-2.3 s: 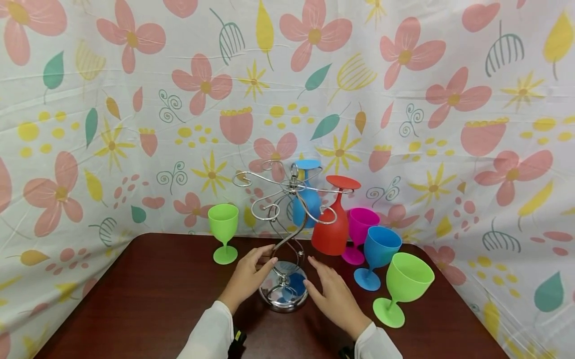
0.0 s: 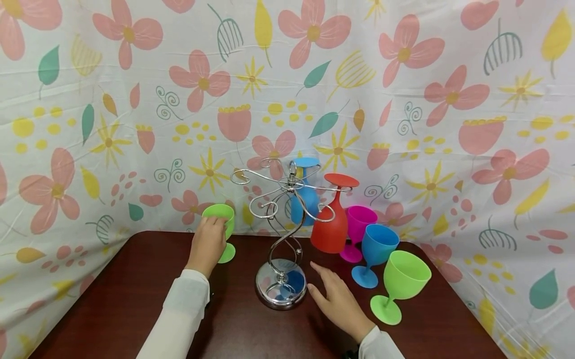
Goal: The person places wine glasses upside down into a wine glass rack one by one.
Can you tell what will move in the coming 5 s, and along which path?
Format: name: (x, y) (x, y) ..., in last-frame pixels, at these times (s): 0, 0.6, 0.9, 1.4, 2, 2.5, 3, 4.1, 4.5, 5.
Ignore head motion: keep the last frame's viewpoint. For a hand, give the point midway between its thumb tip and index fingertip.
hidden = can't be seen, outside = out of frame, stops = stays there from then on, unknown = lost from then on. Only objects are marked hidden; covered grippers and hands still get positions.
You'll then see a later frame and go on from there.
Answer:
green plastic wine glass: (222, 226) (220, 224) (220, 225) (221, 234) (225, 251) (226, 263) (241, 269) (266, 275) (268, 276) (275, 276)
left hand: (236, 224) (233, 223) (232, 224) (233, 234) (234, 247) (223, 250) (228, 255) (252, 267) (256, 270) (265, 273)
right hand: (317, 274) (317, 275) (316, 276) (316, 277) (315, 279) (313, 281) (305, 282) (289, 276) (290, 272) (297, 268)

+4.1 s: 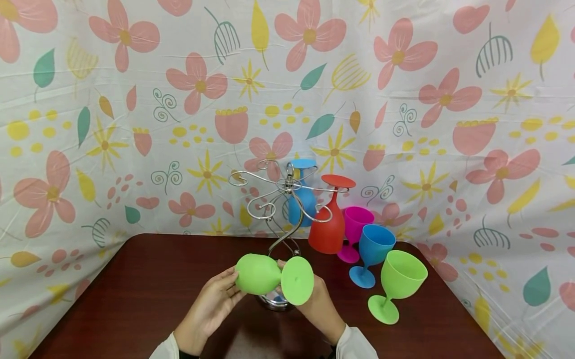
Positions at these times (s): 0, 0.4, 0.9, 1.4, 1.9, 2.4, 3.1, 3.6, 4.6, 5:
green plastic wine glass: (264, 276) (266, 277) (272, 277) (274, 276) (278, 274) (283, 278) (288, 284) (287, 286) (315, 280) (325, 263)
left hand: (250, 268) (254, 271) (263, 274) (266, 274) (265, 273) (267, 265) (275, 250) (285, 246) stops
right hand: (288, 277) (288, 272) (295, 268) (296, 268) (302, 262) (304, 262) (306, 263) (306, 264) (335, 256) (346, 238)

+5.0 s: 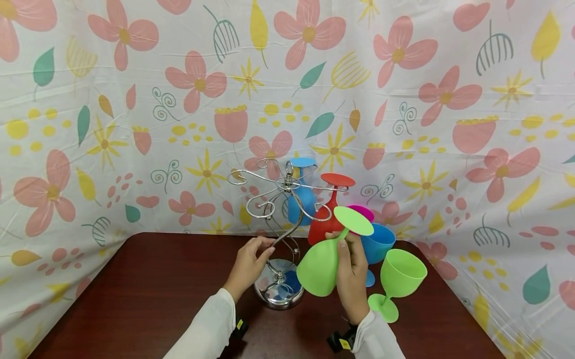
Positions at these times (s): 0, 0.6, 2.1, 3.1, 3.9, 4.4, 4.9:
green plastic wine glass: (324, 261) (313, 250) stops
right hand: (346, 237) (325, 221) (323, 229) (326, 232) (350, 248) (386, 257) (397, 268)

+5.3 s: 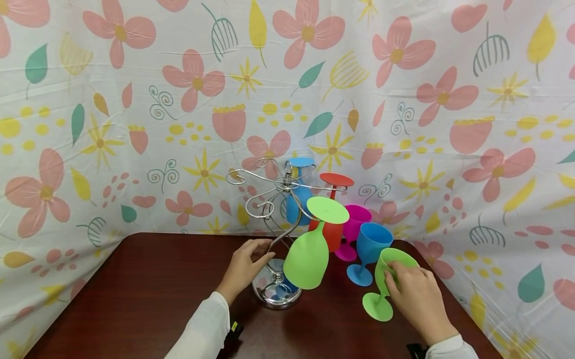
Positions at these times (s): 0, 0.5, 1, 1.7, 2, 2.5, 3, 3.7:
green plastic wine glass: (390, 277) (389, 278) (379, 281) (345, 299) (335, 304) (314, 310) (300, 307) (284, 301)
left hand: (283, 249) (279, 248) (275, 243) (267, 239) (267, 240) (269, 243) (285, 256) (299, 271)
right hand: (394, 271) (395, 270) (393, 267) (371, 279) (356, 288) (331, 299) (311, 304) (294, 297)

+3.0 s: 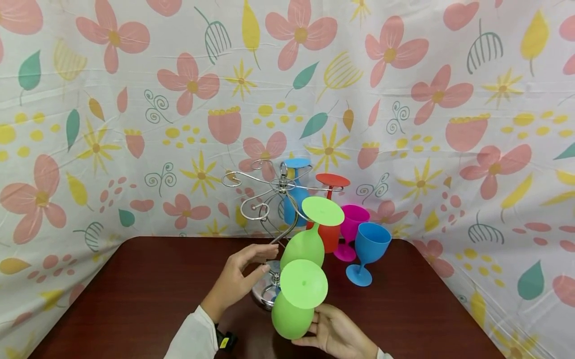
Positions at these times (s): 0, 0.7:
green plastic wine glass: (295, 308) (278, 302)
left hand: (282, 257) (295, 272)
right hand: (309, 305) (292, 298)

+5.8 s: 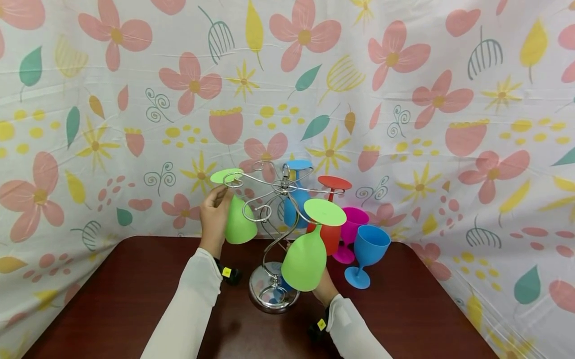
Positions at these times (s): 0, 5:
green plastic wine glass: (236, 214) (261, 197)
left hand: (239, 187) (265, 230)

